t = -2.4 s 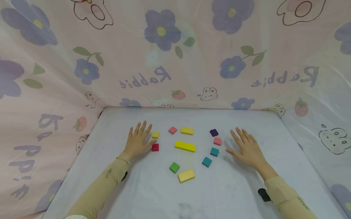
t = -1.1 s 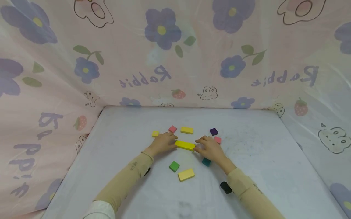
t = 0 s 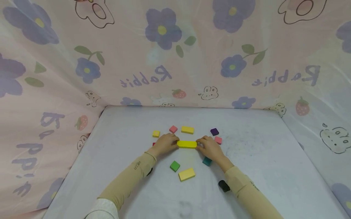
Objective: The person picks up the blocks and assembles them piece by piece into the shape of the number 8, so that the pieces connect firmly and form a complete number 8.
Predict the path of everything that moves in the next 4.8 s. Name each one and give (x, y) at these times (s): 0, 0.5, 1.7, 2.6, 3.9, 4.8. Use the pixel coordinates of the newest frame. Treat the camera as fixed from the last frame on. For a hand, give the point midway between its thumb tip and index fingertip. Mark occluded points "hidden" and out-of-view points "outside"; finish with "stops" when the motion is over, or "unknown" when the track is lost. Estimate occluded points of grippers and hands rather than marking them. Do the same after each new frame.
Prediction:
teal square block: (207, 161) (207, 161) (206, 160) (201, 152) stops
right hand: (197, 146) (199, 145) (211, 163) (205, 153) (204, 152) (215, 148)

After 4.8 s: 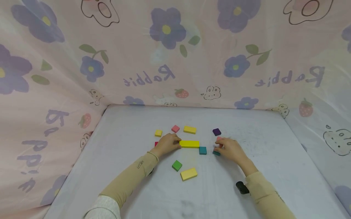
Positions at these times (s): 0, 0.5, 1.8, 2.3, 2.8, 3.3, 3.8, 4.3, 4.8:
teal square block: (216, 152) (217, 151) (205, 142) (204, 141) stops
left hand: (183, 144) (183, 144) (183, 145) (184, 144) (184, 145) (183, 144) (183, 144) (178, 137) (161, 130)
right hand: (217, 148) (223, 154) (211, 143) (209, 142) stops

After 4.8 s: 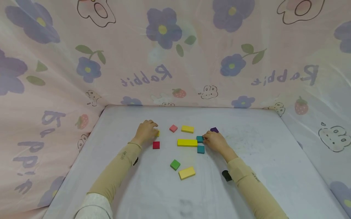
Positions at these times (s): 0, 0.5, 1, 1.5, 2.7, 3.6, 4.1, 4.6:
small yellow square block: (157, 133) (157, 132) (162, 134) (170, 136) (175, 137) stops
left hand: (159, 129) (158, 133) (162, 135) (170, 138) (176, 138) (176, 162) (175, 165) (173, 159)
right hand: (205, 140) (205, 140) (205, 140) (205, 139) (205, 140) (205, 139) (204, 139) (203, 151)

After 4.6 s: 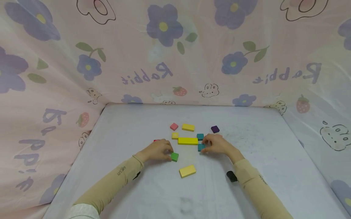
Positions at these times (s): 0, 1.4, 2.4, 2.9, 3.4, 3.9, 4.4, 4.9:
green square block: (174, 157) (175, 147) stops
pink square block: hidden hidden (218, 138) (218, 138) (218, 137) (218, 142) (213, 154) (204, 158)
left hand: (174, 158) (175, 148) stops
right hand: (204, 149) (202, 146) (195, 168) (215, 140) (223, 138) (223, 143) (217, 154) (208, 160)

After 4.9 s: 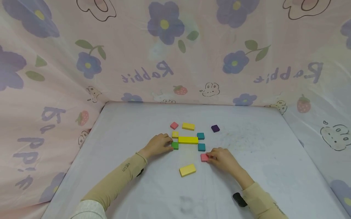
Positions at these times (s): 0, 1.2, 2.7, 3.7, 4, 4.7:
red square block: hidden hidden (156, 141) (161, 147) (164, 151) (175, 154)
left hand: (174, 147) (174, 147) (158, 142) (160, 150) (164, 154) (174, 158)

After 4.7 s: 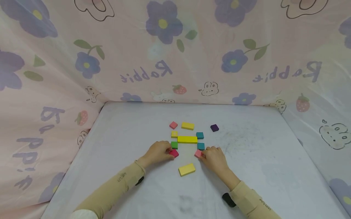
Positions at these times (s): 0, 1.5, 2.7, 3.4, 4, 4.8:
dark purple square block: (214, 128) (214, 128) (214, 128) (214, 128) (214, 127) (206, 127)
right hand: (203, 159) (203, 158) (211, 136) (219, 125) (219, 126) (211, 126)

